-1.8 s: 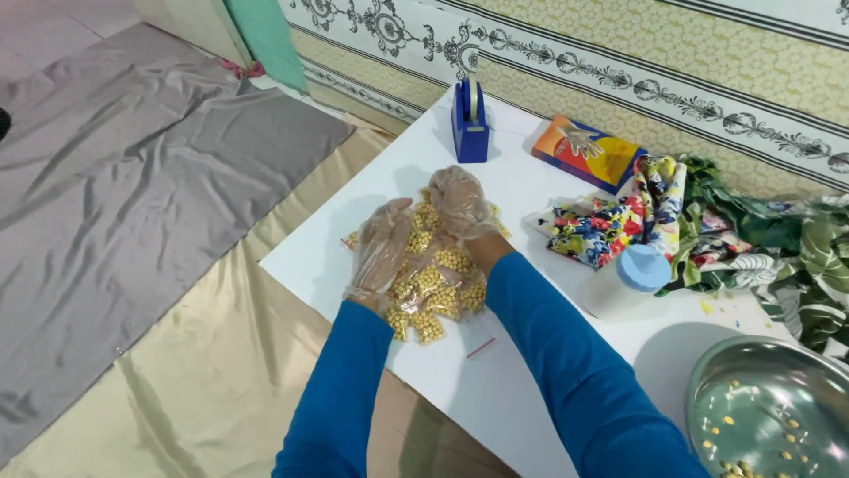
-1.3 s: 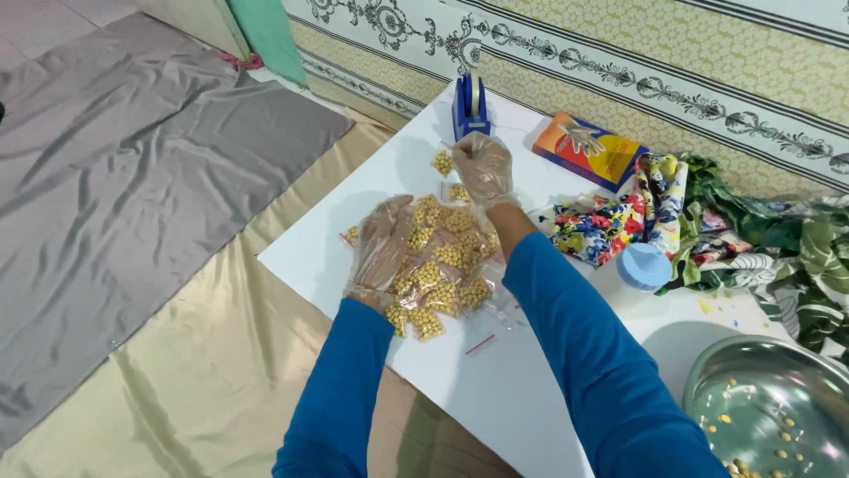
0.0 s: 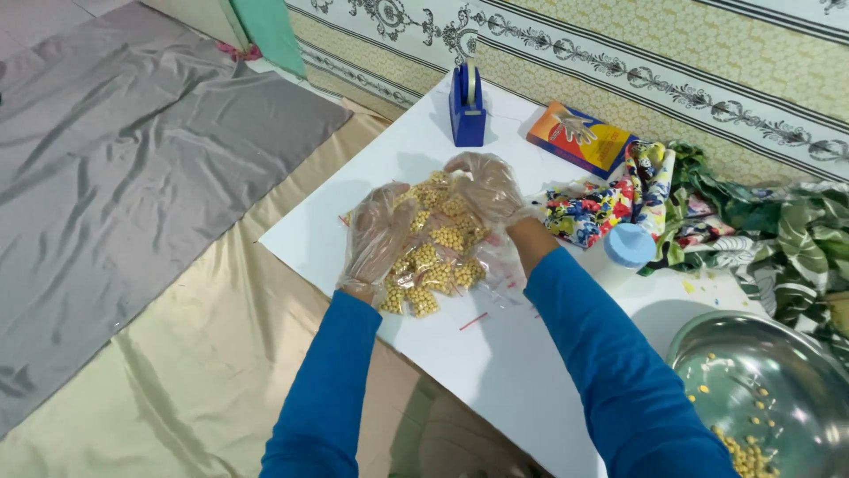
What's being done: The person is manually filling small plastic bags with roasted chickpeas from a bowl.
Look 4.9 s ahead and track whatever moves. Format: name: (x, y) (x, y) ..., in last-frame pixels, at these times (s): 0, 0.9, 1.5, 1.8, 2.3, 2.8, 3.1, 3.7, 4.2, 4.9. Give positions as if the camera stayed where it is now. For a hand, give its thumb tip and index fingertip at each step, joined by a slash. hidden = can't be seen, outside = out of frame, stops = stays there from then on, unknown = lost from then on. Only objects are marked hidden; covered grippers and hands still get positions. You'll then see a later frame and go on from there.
small clear zip bag: hidden hidden (521, 274) (528, 280) (572, 308) (783, 373) (818, 381) (832, 380) (828, 372) (815, 369)
left hand: (412, 195)/(406, 181) (499, 293)/(503, 283) (514, 292)/(520, 279) (522, 280)/(520, 279) (569, 310)/(555, 306) (778, 363)/(771, 342) outside/(842, 392) (834, 375)/(824, 376) (824, 378)/(827, 389) (820, 380)/(816, 379)
right hand: (458, 180)/(443, 167) (514, 283)/(521, 278) (523, 285)/(515, 273) (530, 288)/(529, 275) (579, 327)/(579, 300) (813, 391)/(806, 371) (797, 370)/(789, 363) (830, 391)/(828, 364) (817, 387)/(822, 366) (810, 390)/(806, 374)

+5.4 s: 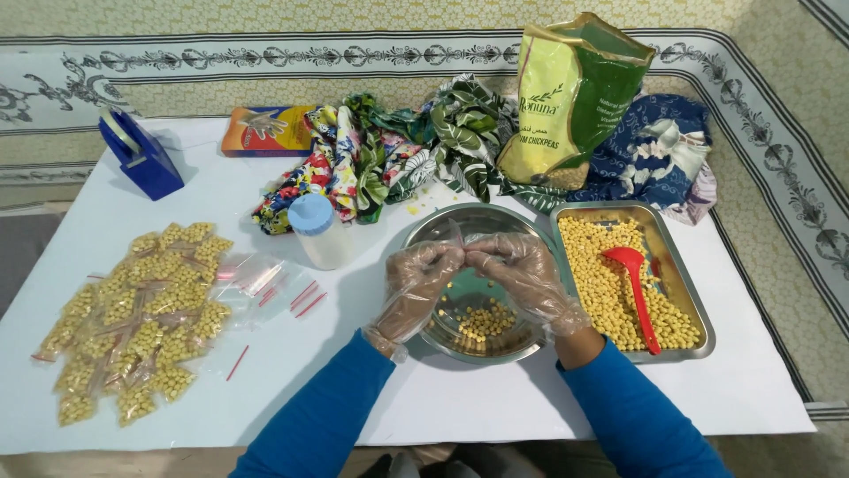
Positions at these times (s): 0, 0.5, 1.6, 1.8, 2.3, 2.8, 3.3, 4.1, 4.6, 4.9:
small clear zip bag: (458, 240) (463, 253) (464, 268) (462, 266) (466, 270) (464, 269) (468, 263) (460, 267) (442, 264) (441, 261)
left hand: (466, 247)/(463, 249) (462, 251)/(461, 248) (463, 261)/(457, 277) (466, 264)/(453, 279) (463, 269)/(447, 288) (465, 272)/(452, 294) (476, 287)/(474, 247) (473, 275)/(460, 247) (462, 270)/(451, 235) (464, 266)/(449, 232)
right hand: (463, 257)/(462, 247) (455, 269)/(456, 249) (466, 268)/(472, 269) (468, 272)/(470, 274) (467, 259)/(484, 270) (465, 260)/(467, 256) (466, 265)/(464, 266) (465, 254)/(467, 267) (479, 264)/(484, 257) (453, 274)/(460, 261)

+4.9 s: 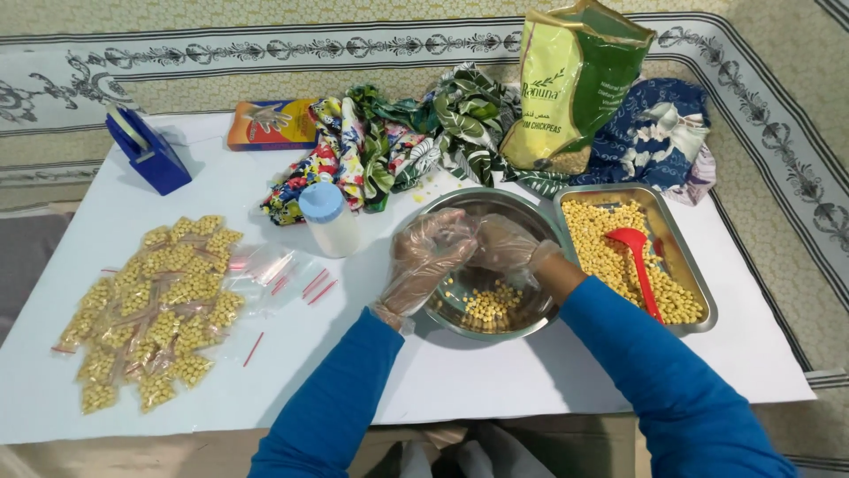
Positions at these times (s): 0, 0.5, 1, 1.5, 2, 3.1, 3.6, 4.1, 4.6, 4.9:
small clear zip bag: (452, 239) (463, 249) stops
left hand: (475, 243)/(460, 211) (490, 249)/(479, 218) (487, 251)/(480, 220) (486, 252)/(478, 221) (491, 253)/(483, 225) (490, 251)/(478, 227) (490, 254)/(480, 223) (485, 256)/(469, 213) (489, 258)/(474, 228) (488, 249)/(479, 228)
right hand: (463, 255)/(468, 243) (481, 299)/(499, 277) (490, 318)/(496, 287) (497, 293)/(499, 291) (500, 223)/(487, 222) (487, 232)/(469, 224) (478, 241)/(471, 221) (501, 226)/(482, 210) (487, 238)/(467, 221) (480, 238)/(461, 223)

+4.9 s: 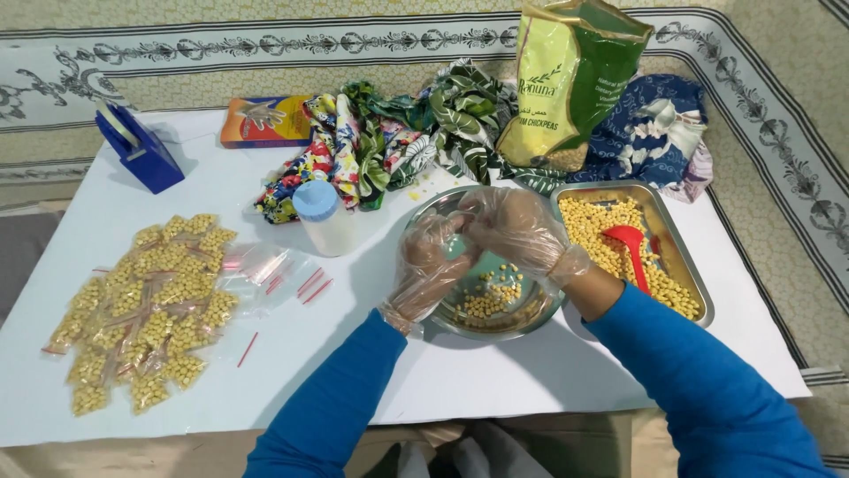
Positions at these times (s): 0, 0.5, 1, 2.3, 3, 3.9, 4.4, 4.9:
small clear zip bag: (458, 243) (461, 231) (454, 226) (453, 229) stops
left hand: (483, 242)/(474, 221) (495, 231)/(483, 215) (480, 227)/(463, 203) (481, 234)/(468, 207) (493, 229)/(481, 212) (495, 233)/(480, 216) stops
right hand: (474, 231)/(455, 216) (469, 218)/(466, 198) (487, 242)/(484, 233) (482, 315)/(485, 302) (486, 212)/(473, 208) (468, 219)/(460, 207) (466, 214)/(460, 203) (467, 215)/(463, 200)

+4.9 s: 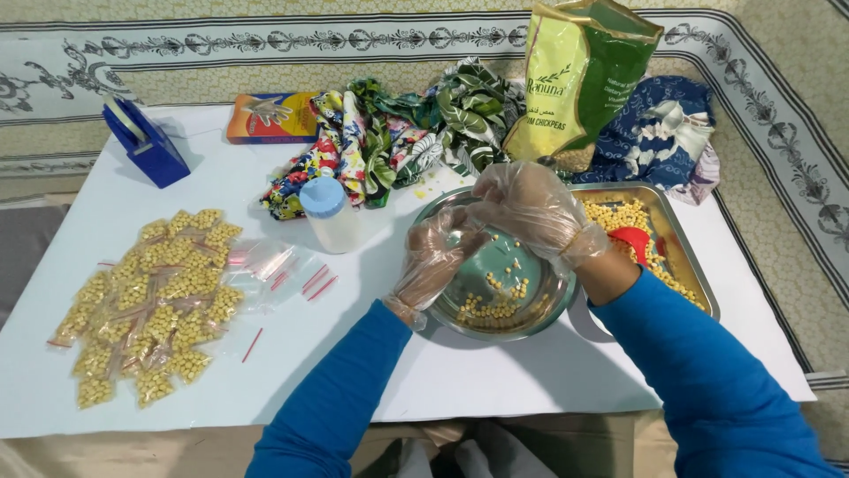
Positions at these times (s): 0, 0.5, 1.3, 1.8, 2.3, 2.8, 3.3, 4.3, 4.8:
left hand: (488, 232)/(478, 216) (480, 225)/(479, 212) (499, 242)/(488, 216) (495, 242)/(478, 217) (496, 242)/(479, 215) (496, 242)/(478, 216) (496, 238)/(481, 211) (504, 215)/(491, 204) (495, 211)/(482, 203)
right hand: (470, 217)/(466, 202) (505, 202)/(486, 180) (468, 229)/(461, 200) (497, 247)/(504, 240) (484, 304)/(485, 304) (492, 309)/(500, 278) (508, 272)/(498, 270) (488, 202)/(479, 197) (503, 204)/(490, 200)

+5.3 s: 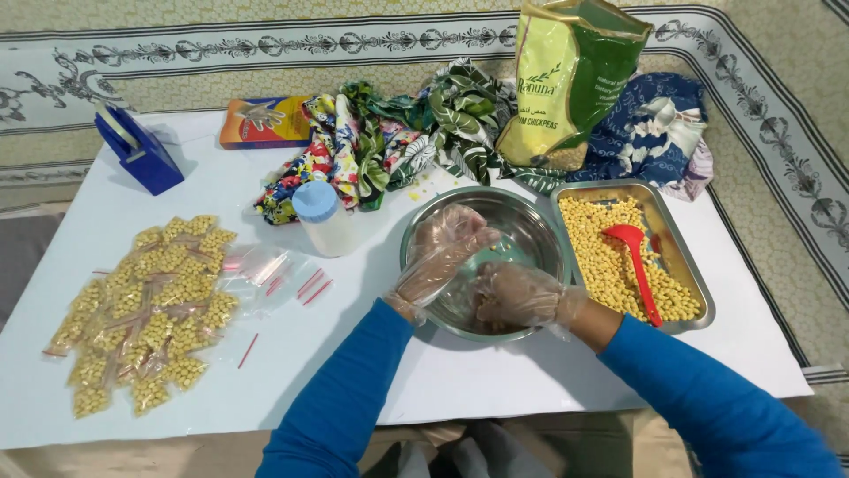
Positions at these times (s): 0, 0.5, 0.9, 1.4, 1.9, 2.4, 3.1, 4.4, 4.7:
left hand: (501, 230)/(485, 217) (505, 245)/(474, 231) (499, 246)/(475, 232) (499, 242)/(482, 224) (492, 237)/(487, 219) (496, 237)/(485, 222) (493, 234)/(483, 219) (491, 239)/(475, 225) (497, 240)/(477, 223)
right hand: (474, 315)/(474, 294) (490, 301)/(505, 284) (460, 237)/(466, 248) (478, 224)/(483, 232) (488, 220)/(487, 225) (505, 293)/(511, 281) (494, 305)/(502, 289) (483, 226)/(471, 221) (477, 223)/(466, 214)

